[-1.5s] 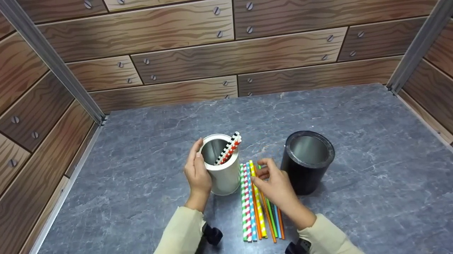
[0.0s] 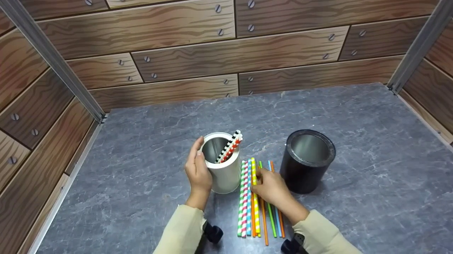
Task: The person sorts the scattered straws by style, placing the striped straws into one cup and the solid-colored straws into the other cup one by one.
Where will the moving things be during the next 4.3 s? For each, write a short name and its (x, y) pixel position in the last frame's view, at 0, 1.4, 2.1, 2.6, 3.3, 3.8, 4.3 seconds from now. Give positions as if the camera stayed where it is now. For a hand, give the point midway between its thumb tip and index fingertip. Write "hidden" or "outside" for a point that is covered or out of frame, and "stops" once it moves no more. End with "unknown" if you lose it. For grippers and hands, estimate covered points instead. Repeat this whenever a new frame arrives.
yellow and white striped straw: (256, 196) (256, 191) (254, 183) (254, 175) (255, 165) (258, 152) (264, 141)
right hand: (259, 184) (261, 180) (261, 172) (261, 164) (263, 154) (268, 143) (274, 137)

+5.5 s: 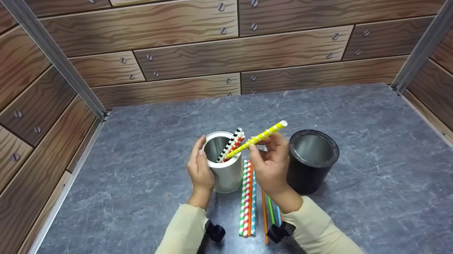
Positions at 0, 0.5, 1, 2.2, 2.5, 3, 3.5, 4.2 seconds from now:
yellow and white striped straw: (255, 140) (239, 145) (237, 145) (218, 144) stops
right hand: (265, 142) (249, 146) (246, 147) (247, 146) (251, 148) (263, 160) (259, 178) (255, 179)

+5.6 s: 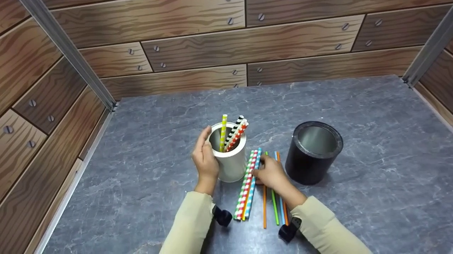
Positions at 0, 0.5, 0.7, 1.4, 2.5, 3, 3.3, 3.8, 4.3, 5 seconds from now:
blue and white striped straw: (253, 182) (253, 177) (254, 174) (255, 158) (270, 117) (267, 117) (258, 125) (247, 135) (238, 137) (238, 137)
right hand: (259, 168) (263, 161) (263, 158) (266, 141) (286, 104) (282, 115) (274, 122) (260, 133) (254, 137) (256, 139)

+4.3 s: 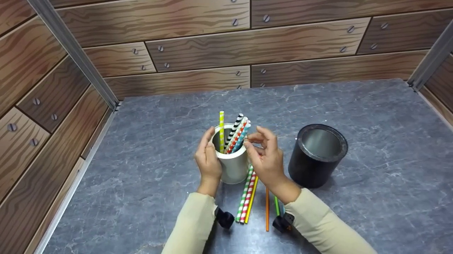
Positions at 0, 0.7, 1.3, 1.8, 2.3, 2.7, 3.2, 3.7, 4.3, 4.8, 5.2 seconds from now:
pink and white striped straw: (251, 188) (251, 188) (251, 188) (251, 188) (251, 188) (249, 185) (251, 184) (251, 184) (254, 182) (255, 176) (256, 172)
right hand: (257, 139) (260, 141) (265, 151) (262, 162) (261, 172) (257, 176) (255, 173) (256, 172) (259, 168) (262, 163) (264, 157)

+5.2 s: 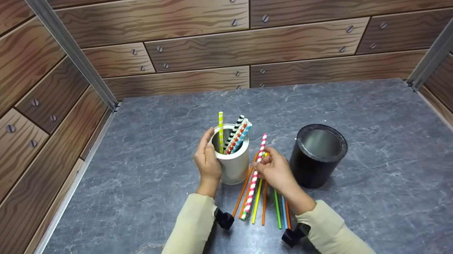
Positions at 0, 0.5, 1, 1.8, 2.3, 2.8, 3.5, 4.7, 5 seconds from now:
pink and white striped straw: (256, 172) (257, 166) (261, 154) (270, 134) (277, 127) (270, 132) (253, 136) (241, 138) (241, 138)
right hand: (263, 158) (265, 151) (270, 140) (281, 124) (286, 124) (280, 130) (263, 135) (257, 137) (262, 139)

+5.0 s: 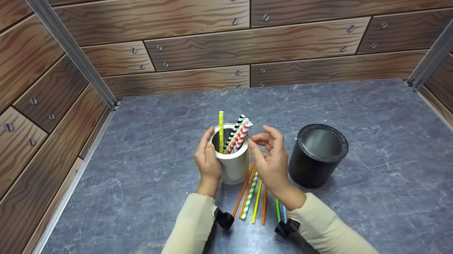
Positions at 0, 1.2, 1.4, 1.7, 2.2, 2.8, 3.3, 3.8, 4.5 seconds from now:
right hand: (263, 139) (263, 161) (262, 167) (262, 170) (257, 171) (255, 178) (258, 177) (262, 173) (262, 170)

